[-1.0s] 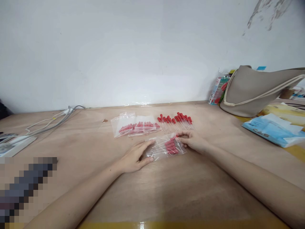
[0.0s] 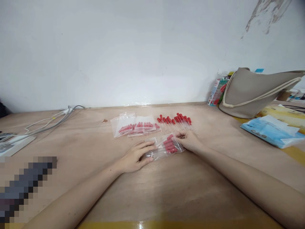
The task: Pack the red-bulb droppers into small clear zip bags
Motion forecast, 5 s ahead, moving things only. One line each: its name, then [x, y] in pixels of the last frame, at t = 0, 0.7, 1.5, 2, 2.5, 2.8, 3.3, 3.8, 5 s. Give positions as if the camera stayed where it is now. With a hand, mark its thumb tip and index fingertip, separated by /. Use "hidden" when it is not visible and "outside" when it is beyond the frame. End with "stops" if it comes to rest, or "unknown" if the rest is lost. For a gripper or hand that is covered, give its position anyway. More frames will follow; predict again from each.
small clear zip bag: [165, 147] [165, 148] [166, 148] [169, 144] [170, 147] [166, 127] [142, 126] [146, 122] [146, 122]
small clear zip bag: hidden hidden hidden hidden [116, 124] [111, 126] [111, 123] [159, 159] [155, 145]
left hand: [152, 159]/[158, 148] [152, 158]/[158, 148] [152, 159]/[159, 147] [122, 130]/[122, 127] [113, 132]/[115, 131] [112, 135]/[113, 137] [103, 124]/[107, 117] [144, 146]/[152, 146] [147, 144]/[144, 142]
right hand: [172, 138]/[174, 140] [172, 138]/[174, 139] [172, 140]/[177, 142] [177, 136]/[185, 136] [177, 140]/[179, 140] [176, 122]/[175, 121] [152, 121]/[152, 120] [176, 129]/[178, 133] unknown

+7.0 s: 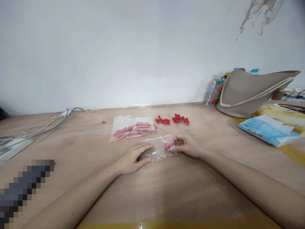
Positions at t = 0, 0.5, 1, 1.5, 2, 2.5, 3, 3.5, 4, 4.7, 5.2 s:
red-bulb dropper: hidden hidden [170, 124] [181, 134] [167, 147] [160, 152] [160, 151] [160, 151] [160, 151] hidden hidden
red-bulb dropper: hidden hidden hidden hidden hidden hidden [183, 121] [181, 123] [179, 136] [161, 149] [161, 149]
right hand: [170, 150]/[172, 148] [172, 131]/[173, 131] [167, 126]/[169, 122] [179, 131]/[186, 127] [175, 146]/[174, 145] [170, 149]/[171, 151] [179, 121]/[182, 120] [177, 120]/[179, 115] [179, 134]/[183, 131] [172, 145]/[169, 142] [174, 122]/[175, 120]

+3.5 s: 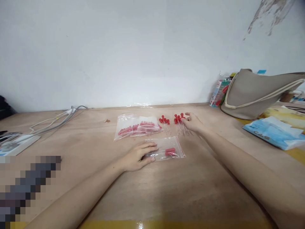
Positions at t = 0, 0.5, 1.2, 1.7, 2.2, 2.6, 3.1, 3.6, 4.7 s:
red-bulb dropper: [185, 123] [183, 136] [166, 149] [165, 148] [165, 148] [165, 148] hidden hidden hidden
red-bulb dropper: hidden hidden hidden hidden [185, 127] [185, 132] [175, 142] [164, 145] [164, 146]
right hand: [181, 120]/[183, 116] [183, 134]/[187, 131] [176, 145]/[173, 142] [178, 122]/[179, 120] [184, 124]/[187, 116] [185, 130]/[190, 128] [177, 141]/[182, 138] [173, 142]/[173, 148] [181, 130]/[189, 119]

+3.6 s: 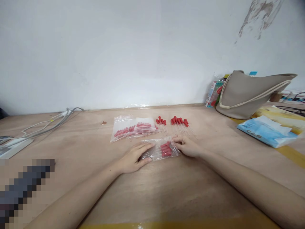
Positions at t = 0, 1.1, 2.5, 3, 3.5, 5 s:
small clear zip bag: [161, 149] [161, 149] [160, 149] [160, 149] [161, 149] [155, 123]
red-bulb dropper: hidden [180, 130] [170, 141] [160, 144] [159, 144] hidden
left hand: [151, 159]/[156, 145] [151, 160]/[156, 148] [151, 159]/[154, 141] [151, 159]/[154, 142] [151, 159]/[155, 143] [138, 134]/[140, 128]
right hand: [170, 143]/[170, 149] [178, 130]/[185, 119] [174, 141]/[177, 139] [166, 139]/[167, 140] [172, 137]/[172, 140] [167, 120]/[168, 118]

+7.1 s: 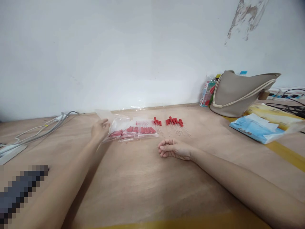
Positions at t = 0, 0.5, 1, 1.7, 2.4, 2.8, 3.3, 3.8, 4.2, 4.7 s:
small clear zip bag: [104, 122] [143, 153] [154, 154] [154, 154] [154, 153] [152, 152] stops
left hand: [111, 123]/[112, 121] [144, 166]/[151, 148] [149, 167]/[156, 156] [147, 165]/[156, 156] [147, 165]/[156, 156] [148, 166]/[160, 159] [151, 166]/[159, 158] [151, 167]/[159, 159] [159, 156]/[157, 159] [163, 152]/[157, 156]
right hand: [160, 149]/[160, 147] [169, 132]/[169, 133] [165, 126]/[166, 124] [174, 135]/[182, 123] stops

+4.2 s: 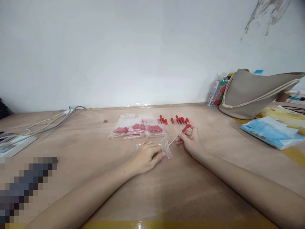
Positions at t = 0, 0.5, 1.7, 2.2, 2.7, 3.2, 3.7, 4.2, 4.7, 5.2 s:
small clear zip bag: [155, 149] [155, 150] [157, 151] [162, 150] [165, 151] [164, 148] stops
red-bulb dropper: [180, 134] [182, 133] [169, 150] [170, 148] [170, 153] [168, 153] stops
red-bulb dropper: hidden hidden hidden hidden hidden hidden hidden hidden [186, 132] [171, 147]
left hand: [165, 154]/[162, 157] [169, 151]/[163, 155] [157, 161]/[162, 149] [158, 160]/[163, 148] [153, 161]/[159, 150] [151, 158]/[157, 150] [151, 158]/[157, 152] [151, 158]/[157, 152] [152, 158]/[157, 152] [152, 158]/[156, 145]
right hand: [178, 133]/[187, 124] [180, 132]/[189, 123] [174, 152]/[178, 149] [175, 148]/[177, 146] [179, 158]/[168, 141] [177, 154]/[169, 138] [173, 126]/[175, 126] [165, 125]/[166, 122] [184, 131]/[191, 124] [177, 148]/[178, 145]

